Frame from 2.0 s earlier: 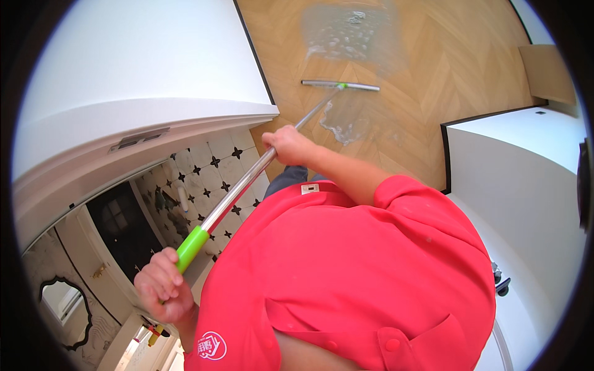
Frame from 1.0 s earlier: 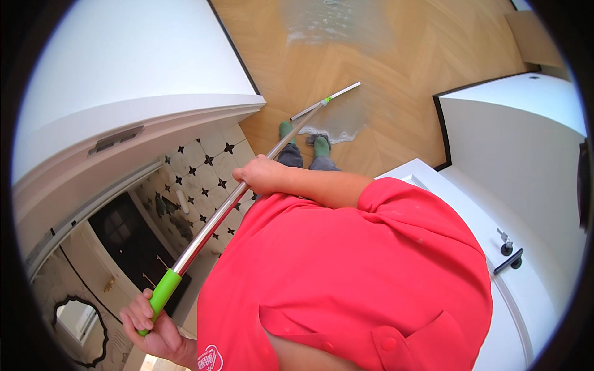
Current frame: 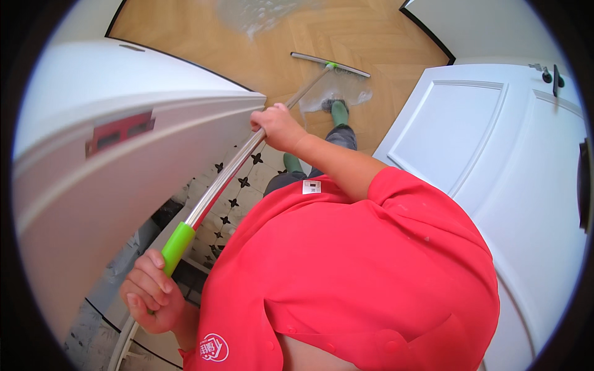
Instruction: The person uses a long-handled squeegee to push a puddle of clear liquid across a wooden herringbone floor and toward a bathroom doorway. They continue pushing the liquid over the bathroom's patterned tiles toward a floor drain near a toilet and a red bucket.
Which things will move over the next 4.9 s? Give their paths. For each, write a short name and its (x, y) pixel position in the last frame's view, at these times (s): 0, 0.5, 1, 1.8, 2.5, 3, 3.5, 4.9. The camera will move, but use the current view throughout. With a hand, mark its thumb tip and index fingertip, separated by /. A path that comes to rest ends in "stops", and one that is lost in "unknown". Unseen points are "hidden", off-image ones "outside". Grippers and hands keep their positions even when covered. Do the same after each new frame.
long-handled squeegee with green grip: (256, 138) (233, 245) (308, 181) (210, 303) (241, 285) (220, 313) (262, 327) (219, 336)
left hand: (132, 293)/(153, 308) (163, 354)/(179, 366) (247, 300)/(244, 299) (174, 364)/(177, 364) (203, 338)/(203, 338) outside/(186, 370) outside outside
right hand: (261, 131)/(259, 129) (240, 229)/(237, 228) (306, 136)/(306, 137) (214, 274)/(212, 274) (254, 247)/(252, 248) (223, 289)/(222, 287) (266, 295)/(268, 294) (226, 311)/(228, 309)

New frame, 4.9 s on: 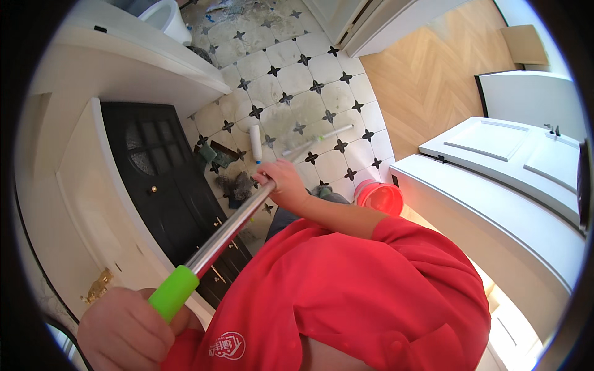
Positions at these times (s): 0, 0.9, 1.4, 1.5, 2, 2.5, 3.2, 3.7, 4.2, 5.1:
long-handled squeegee with green grip: (265, 191) (311, 51) (437, 78) (456, 83) (499, 77) (515, 71) (514, 34) (505, 14) outside outside
left hand: outside (529, 103)/(421, 183) unknown
right hand: (257, 177)/(263, 177) (261, 82)/(263, 76) (350, 85)/(354, 77) (377, 81)/(381, 76) (451, 76)/(455, 75) (482, 71)/(480, 73) (489, 38)/(489, 38) (487, 18)/(487, 18) outside outside

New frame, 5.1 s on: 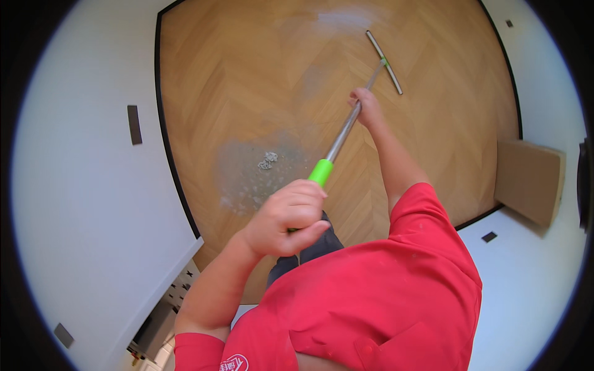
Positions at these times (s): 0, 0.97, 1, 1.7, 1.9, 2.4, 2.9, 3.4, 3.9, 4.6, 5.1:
long-handled squeegee with green grip: (355, 113) (226, 228) (226, 219) (194, 300) (212, 332) (235, 352) (225, 303) (198, 334) (220, 349) (236, 357) (230, 349)
left hand: (315, 225)/(303, 231) outside outside outside outside outside outside outside outside outside outside
right hand: (349, 100)/(352, 98) (243, 204)/(235, 200) (241, 195)/(235, 192) (212, 272)/(206, 272) (228, 308)/(225, 307) (246, 330)/(245, 330) (244, 244)/(241, 244) (212, 289)/(209, 292) (231, 323)/(228, 324) (247, 338)/(246, 339) (241, 332)/(238, 332)

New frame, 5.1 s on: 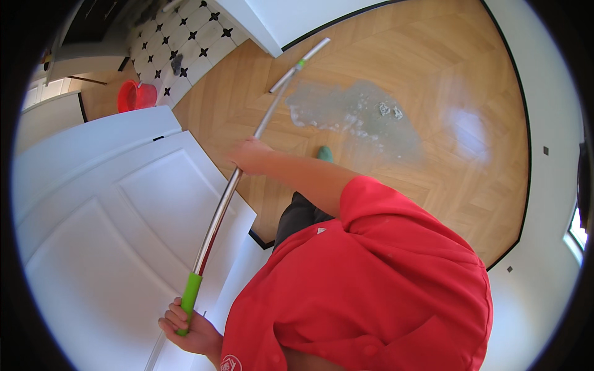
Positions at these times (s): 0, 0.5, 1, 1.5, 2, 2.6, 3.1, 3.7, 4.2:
long-handled squeegee with green grip: (234, 180) (355, 158) (434, 182) (313, 187) (196, 214) (274, 161) (364, 185) (217, 102) (148, 72)
left hand: (162, 318)/(178, 329) (206, 286)/(215, 302) (416, 283)/(408, 281) outside/(173, 360) (134, 342)/(138, 339) (107, 238)/(108, 249) (278, 238)/(261, 225) (62, 104)/(63, 103) unknown
right hand: (243, 170)/(240, 166) (343, 151)/(341, 144) (416, 158)/(419, 158) (303, 154)/(304, 153) (215, 182)/(212, 181) (285, 148)/(284, 142) (369, 178)/(373, 176) (252, 110)/(253, 106) (181, 77)/(181, 73)

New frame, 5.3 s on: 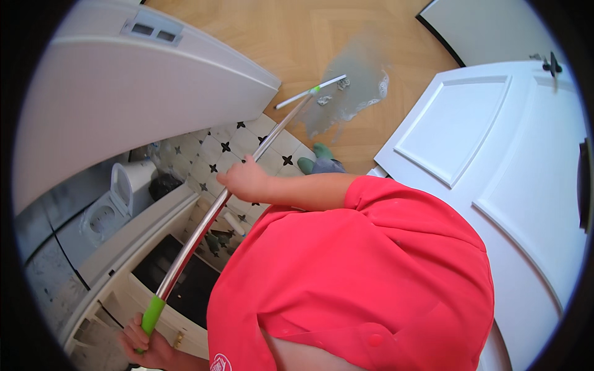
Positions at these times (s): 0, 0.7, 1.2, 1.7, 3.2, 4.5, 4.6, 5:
long-handled squeegee with green grip: (224, 198) (272, 163) (231, 234) (240, 205) (228, 189) (295, 40) (275, 60) (229, 129)
left hand: (123, 336)/(137, 348) (146, 263)/(143, 258) (139, 304)/(135, 296) (151, 297)/(151, 296) (111, 277)/(117, 275) (69, 37)/(59, 79) unknown
right hand: (236, 186)/(232, 185) (282, 136)/(280, 136) (246, 201)/(246, 201) (258, 170)/(256, 168) (244, 166)/(241, 163) (272, 52)/(284, 57) (257, 70)/(269, 76) (226, 134)/(235, 133)

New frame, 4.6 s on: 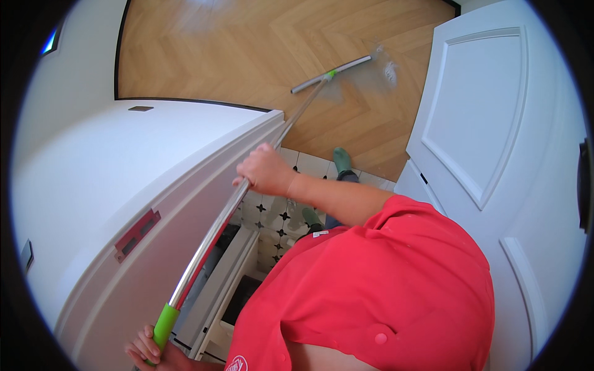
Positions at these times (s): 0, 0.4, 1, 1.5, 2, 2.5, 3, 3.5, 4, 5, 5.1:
long-handled squeegee with green grip: (240, 190) (244, 249) (311, 168) (272, 288) (267, 314) (275, 313) (269, 310) (258, 317) (254, 316) (230, 319) (226, 317)
left hand: (129, 351)/(147, 362) (156, 370)/outside (213, 337)/(219, 327) (201, 350)/(207, 349) (208, 364)/(211, 362) (238, 369)/(237, 364) (242, 363)/(242, 361) (222, 364)/(224, 361) (215, 359)/(215, 355) (221, 367)/(216, 366) (223, 368)/(219, 366)
right hand: (236, 183)/(251, 177) (245, 237)/(253, 231) (299, 114)/(308, 118) (273, 238)/(280, 239) (267, 278)/(273, 278) (276, 267)/(282, 264) (273, 269)/(274, 268) (260, 287)/(261, 285) (260, 289)/(262, 289) (232, 293)/(236, 293) (227, 292)/(231, 292)

